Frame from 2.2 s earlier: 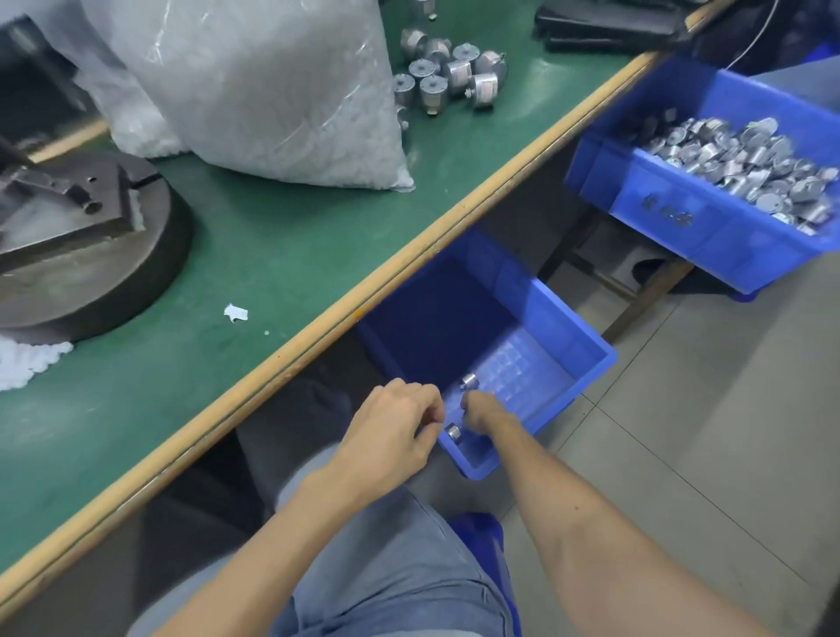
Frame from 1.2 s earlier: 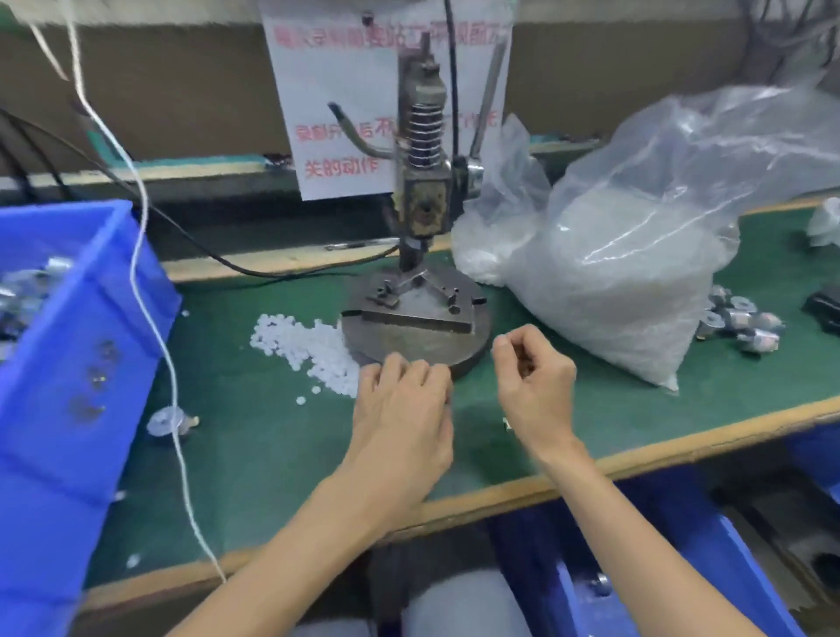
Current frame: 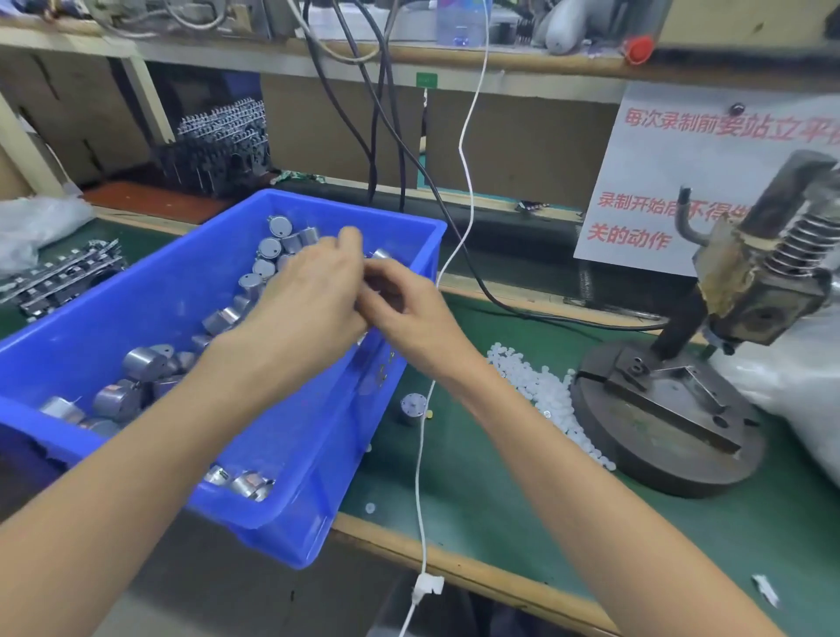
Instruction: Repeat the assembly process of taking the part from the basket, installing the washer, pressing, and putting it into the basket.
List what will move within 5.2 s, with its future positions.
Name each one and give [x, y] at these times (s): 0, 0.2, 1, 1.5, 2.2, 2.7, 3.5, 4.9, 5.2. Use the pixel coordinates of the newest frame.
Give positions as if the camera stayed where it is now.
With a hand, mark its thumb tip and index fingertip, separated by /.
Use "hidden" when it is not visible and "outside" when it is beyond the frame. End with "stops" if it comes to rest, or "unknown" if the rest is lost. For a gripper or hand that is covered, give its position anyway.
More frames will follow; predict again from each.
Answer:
small silver motor: hidden hidden [570, 462] [555, 466] [555, 463] [601, 457] [681, 380] [701, 406] [804, 549]
small white plastic washer: hidden hidden hidden [545, 478] hidden hidden [682, 375] [702, 402] [803, 546]
left hand: [361, 288]/[353, 265] [476, 328]/[492, 284] [550, 481]/[549, 479] [550, 492]/[548, 437] [539, 495]/[554, 435] [604, 468]/[600, 450] [701, 388]/[684, 356] [715, 423]/[703, 393] [806, 580]/[823, 542]
right hand: [350, 289]/[337, 278] [474, 320]/[469, 306] [570, 464]/[569, 458] [556, 467]/[555, 464] [550, 474]/[549, 458] [614, 440]/[612, 441] [703, 399]/[718, 368] [758, 442]/[749, 435] [806, 546]/[791, 546]

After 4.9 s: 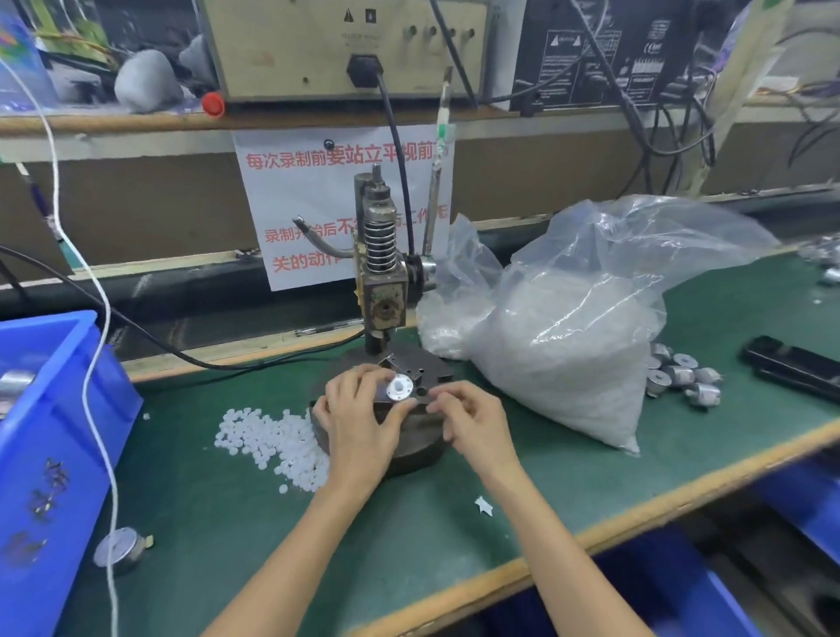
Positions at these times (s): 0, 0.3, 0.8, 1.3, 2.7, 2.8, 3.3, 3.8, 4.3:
small silver motor: [399, 389] [482, 466] [625, 623] outside hidden hidden hidden hidden hidden
small white plastic washer: [399, 385] [483, 463] [624, 618] hidden hidden hidden hidden hidden hidden
left hand: [412, 397]/[397, 377] [491, 487]/[484, 455] outside/[614, 611] outside [311, 531]/[307, 525] [240, 531]/[233, 504] outside outside outside
right hand: [440, 398]/[429, 397] [485, 461]/[477, 467] [629, 619]/[617, 622] outside [362, 452]/[392, 482] [290, 454]/[322, 479] outside outside outside

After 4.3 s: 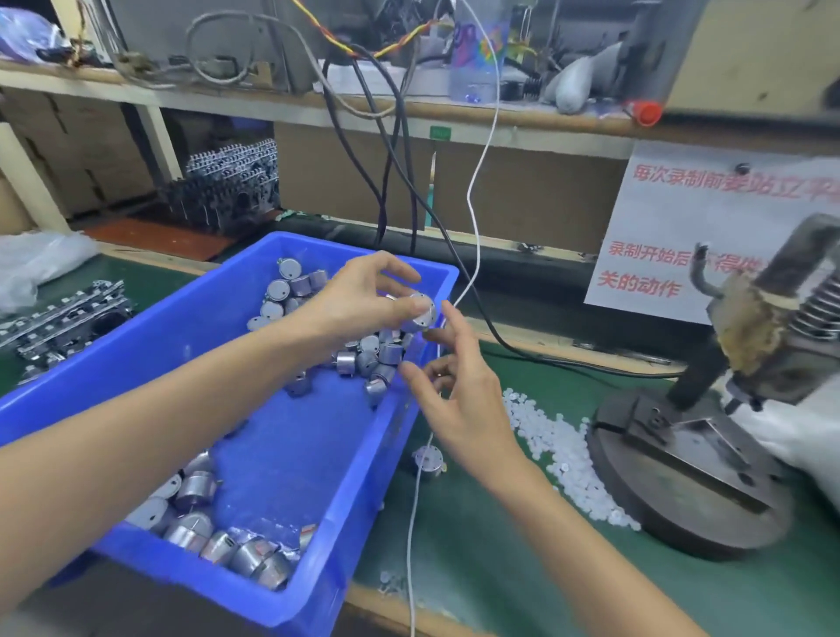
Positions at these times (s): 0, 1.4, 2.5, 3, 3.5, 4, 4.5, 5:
small silver motor: [419, 310] [618, 526] [586, 510] [597, 516] [719, 449] [719, 433] stops
small white plastic washer: hidden [577, 523] hidden hidden [712, 442] [711, 428] stops
left hand: [432, 301]/[424, 281] [563, 503]/[576, 506] [548, 528]/[582, 477] [598, 541]/[616, 494] [712, 447]/[699, 438] [714, 434]/[700, 414] stops
right hand: [399, 365]/[423, 304] [608, 536]/[609, 495] [593, 527]/[577, 495] [595, 513]/[597, 499] [718, 466]/[715, 448] [782, 435]/[772, 427] outside outside

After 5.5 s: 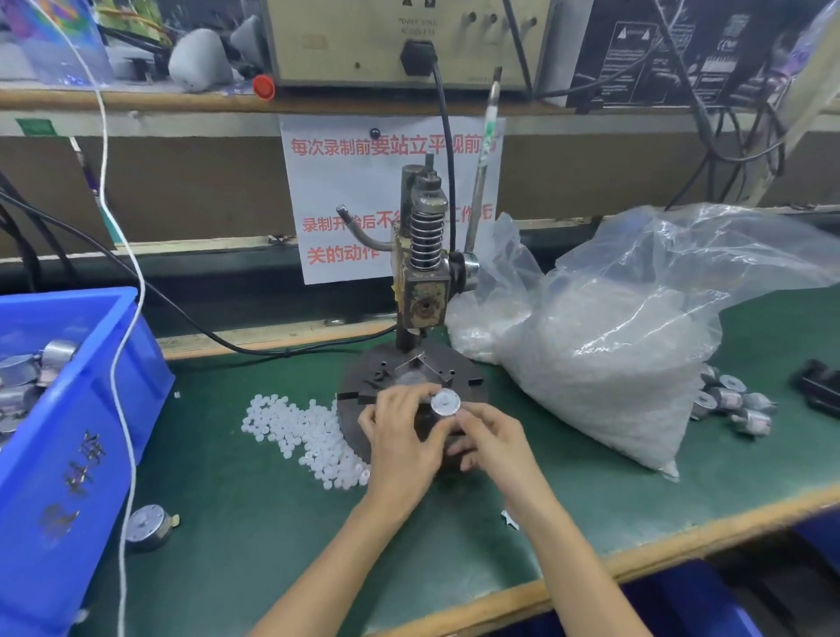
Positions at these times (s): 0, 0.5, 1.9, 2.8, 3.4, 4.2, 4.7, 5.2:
small silver motor: [445, 405] [551, 525] outside hidden hidden hidden hidden hidden
small silver motor: hidden hidden hidden hidden hidden [303, 404] [320, 467] [328, 494]
small white plastic washer: [446, 399] [547, 518] hidden hidden hidden hidden hidden hidden
left hand: [455, 414]/[445, 392] [551, 543]/[546, 516] [646, 591]/[654, 596] outside [52, 457]/[51, 419] [242, 418]/[250, 392] [300, 485]/[294, 484] [317, 523]/[318, 512]
right hand: [455, 417]/[446, 414] [544, 502]/[541, 526] [710, 630]/outside outside/[12, 442] outside [294, 400]/[301, 390] [314, 472]/[316, 453] [325, 491]/[327, 489]

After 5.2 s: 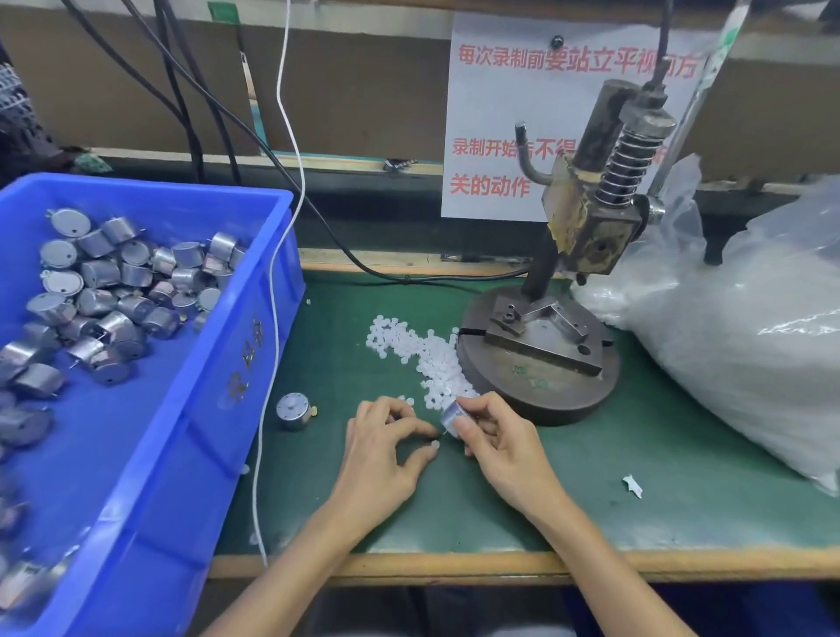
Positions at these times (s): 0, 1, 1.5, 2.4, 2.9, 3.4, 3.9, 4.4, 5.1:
small silver motor: [455, 419] [433, 427] [430, 426] [432, 424] [429, 423] [427, 430] [430, 429] [547, 352] [586, 305]
small white plastic washer: [434, 444] [434, 445] [434, 445] [434, 445] [434, 445] [465, 414] [497, 383] [530, 351] [554, 312]
left hand: [438, 443]/[440, 433] [426, 432]/[427, 426] [429, 434]/[429, 409] [423, 437]/[432, 416] [424, 438]/[433, 417] [422, 438]/[430, 419] [408, 434]/[430, 419] [546, 367]/[534, 335] [569, 326]/[551, 304]
right hand: [453, 416]/[454, 414] [441, 427]/[442, 423] [441, 430]/[440, 418] [447, 426]/[442, 419] [443, 428]/[440, 419] [435, 440]/[435, 425] [434, 446]/[431, 430] [539, 343]/[516, 357] [745, 93]/[743, 69]

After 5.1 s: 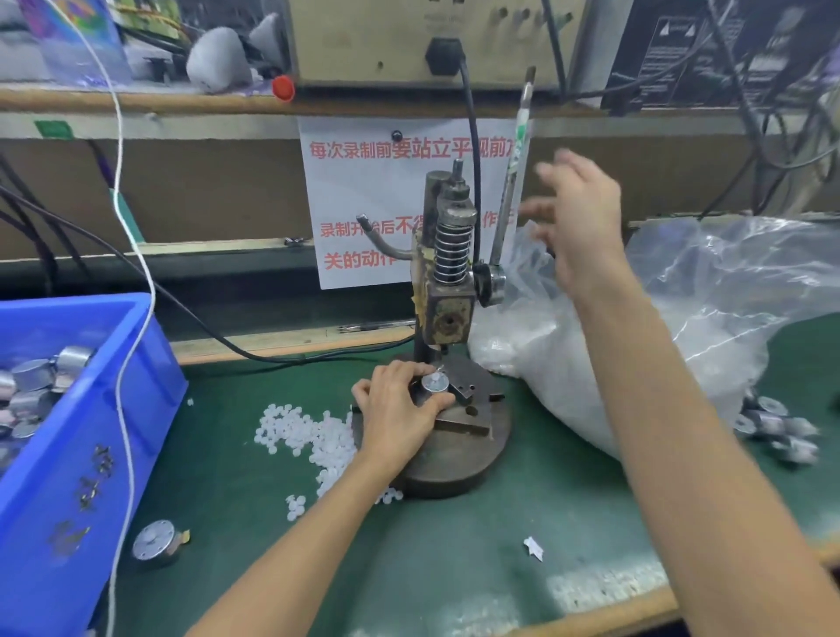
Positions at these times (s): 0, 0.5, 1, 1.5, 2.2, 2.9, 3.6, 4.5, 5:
small silver motor: [434, 384] [431, 384] [439, 389] [554, 595] outside outside hidden hidden hidden
metal press lever: [514, 164] [593, 258] [512, 181] stops
small white plastic washer: [434, 380] [436, 379] [434, 377] [511, 526] outside hidden hidden hidden hidden
left hand: [454, 389]/[435, 369] [452, 388]/[432, 371] [450, 388]/[431, 366] [535, 551]/[516, 523] outside outside [344, 481]/[344, 439] [74, 478]/[66, 453] [85, 414]/[71, 371]
right hand: [539, 177]/[538, 156] [518, 278]/[542, 264] [510, 329]/[506, 308] [506, 513]/[502, 530] outside outside [424, 414]/[406, 418] [76, 444]/[32, 435] [65, 382]/[68, 386]

